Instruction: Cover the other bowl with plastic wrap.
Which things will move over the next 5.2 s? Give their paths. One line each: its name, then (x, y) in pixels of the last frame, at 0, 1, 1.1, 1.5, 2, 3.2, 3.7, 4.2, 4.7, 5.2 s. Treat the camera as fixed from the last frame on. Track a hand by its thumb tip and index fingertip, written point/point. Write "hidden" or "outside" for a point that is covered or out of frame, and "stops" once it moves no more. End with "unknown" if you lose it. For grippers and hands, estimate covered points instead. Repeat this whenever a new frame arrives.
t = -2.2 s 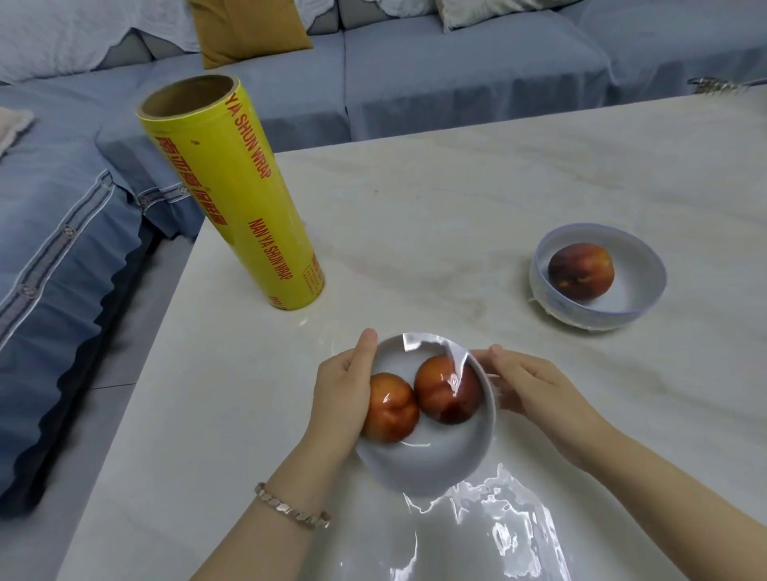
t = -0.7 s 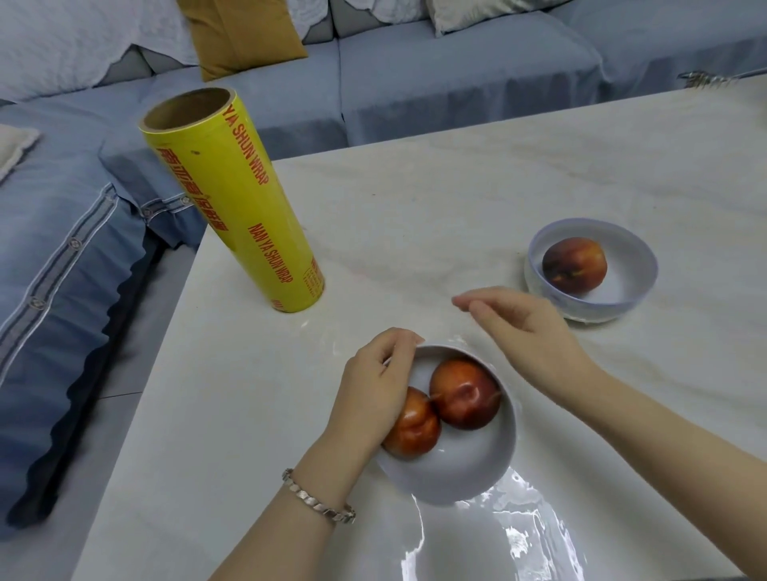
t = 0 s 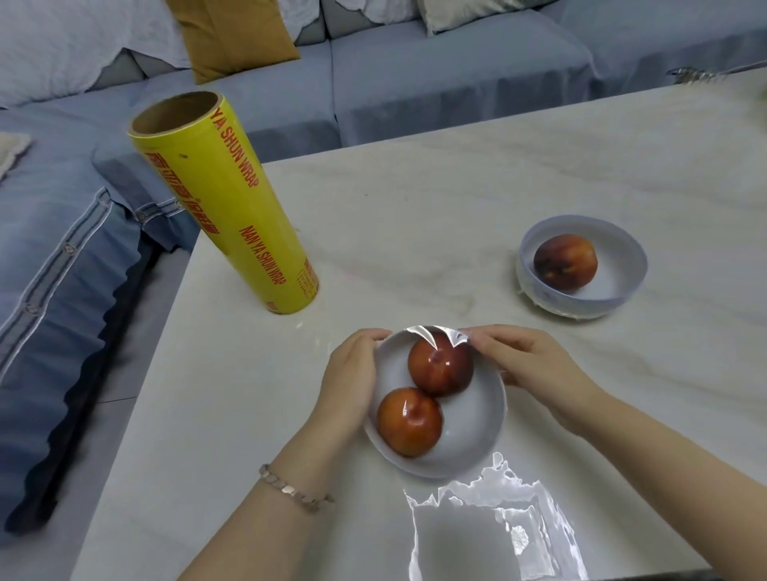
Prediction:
white bowl with two nectarines: (434, 403) (428, 415) (427, 416) (422, 413) (425, 418) (430, 411) (436, 410) (433, 414) (431, 409) (429, 401)
left hand: (377, 335)/(398, 341) (416, 316)/(437, 316) (415, 316)/(437, 328) (402, 321)/(425, 327) (406, 321)/(424, 341) (398, 334)/(425, 338) (406, 334)/(435, 331) (399, 339)/(433, 335) (398, 326)/(423, 337) (367, 337)/(392, 331)
right hand: (468, 334)/(449, 333) (450, 321)/(459, 353) (453, 338)/(484, 345) (427, 317)/(445, 333) (459, 312)/(462, 318) (445, 334)/(450, 359) (431, 322)/(459, 346) (422, 329)/(434, 331) (445, 320)/(441, 352) (470, 345)/(463, 354)

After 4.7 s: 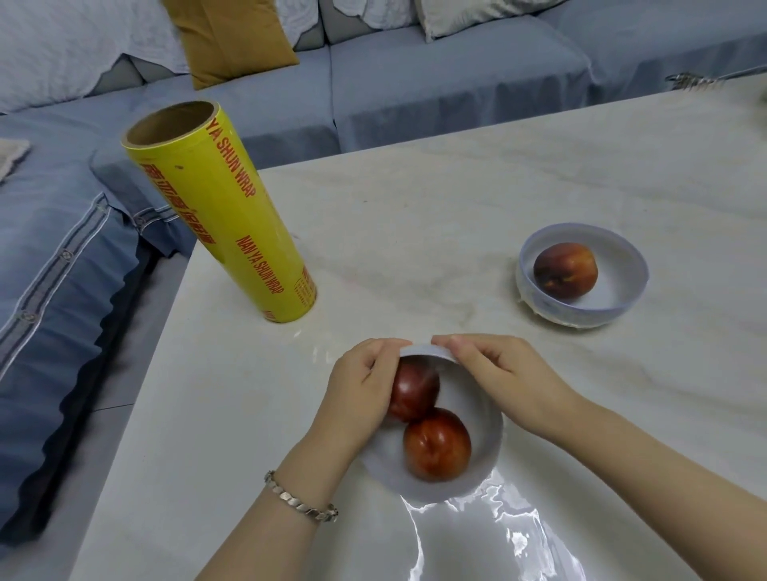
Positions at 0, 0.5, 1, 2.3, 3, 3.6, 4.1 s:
white bowl with two nectarines: (430, 423) (431, 414) (425, 422) (424, 421) (429, 416) (410, 401) (427, 398)
clear plastic wrap sheet: (431, 416) (434, 408) (436, 412) (430, 412) (435, 408) (412, 398) (430, 396)
left hand: (397, 338)/(423, 349) (366, 348)/(391, 342) (390, 336)/(416, 334) (397, 342)/(431, 350) (409, 318)/(438, 340) (344, 312)/(362, 342) (342, 331)/(359, 356)
right hand: (444, 333)/(441, 363) (470, 356)/(462, 366) (470, 329)/(489, 354) (425, 352)/(435, 363) (443, 338)/(416, 331) (449, 354)/(437, 332) (468, 360)/(455, 383)

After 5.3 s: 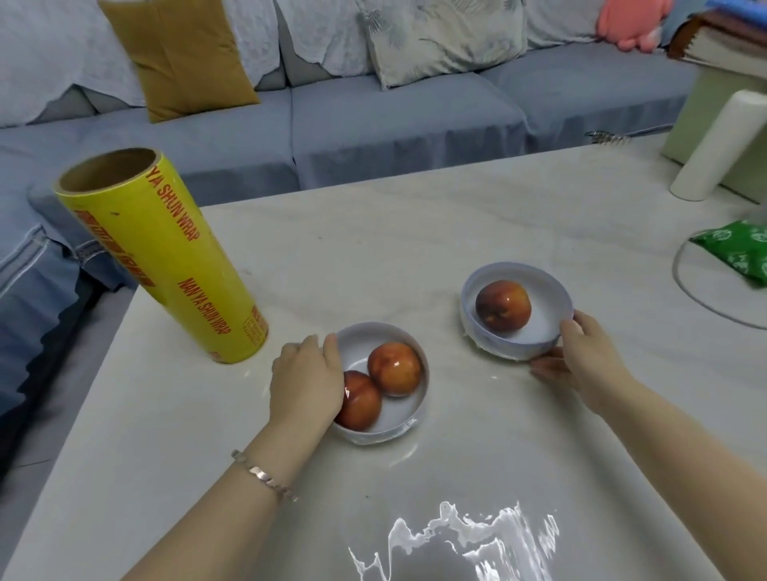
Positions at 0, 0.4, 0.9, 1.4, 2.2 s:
blue-rimmed bowl with one nectarine: (516, 310) (507, 305) (486, 285) (482, 273) (479, 296)
left hand: (324, 333)/(319, 344) (430, 310)/(437, 315) (434, 307)/(436, 296) (424, 302)/(433, 291) (429, 316)/(443, 318)
right hand: (563, 321)/(548, 312) (555, 326)/(534, 309) (530, 311)/(511, 309) (525, 300)/(504, 285) (523, 317)/(522, 291)

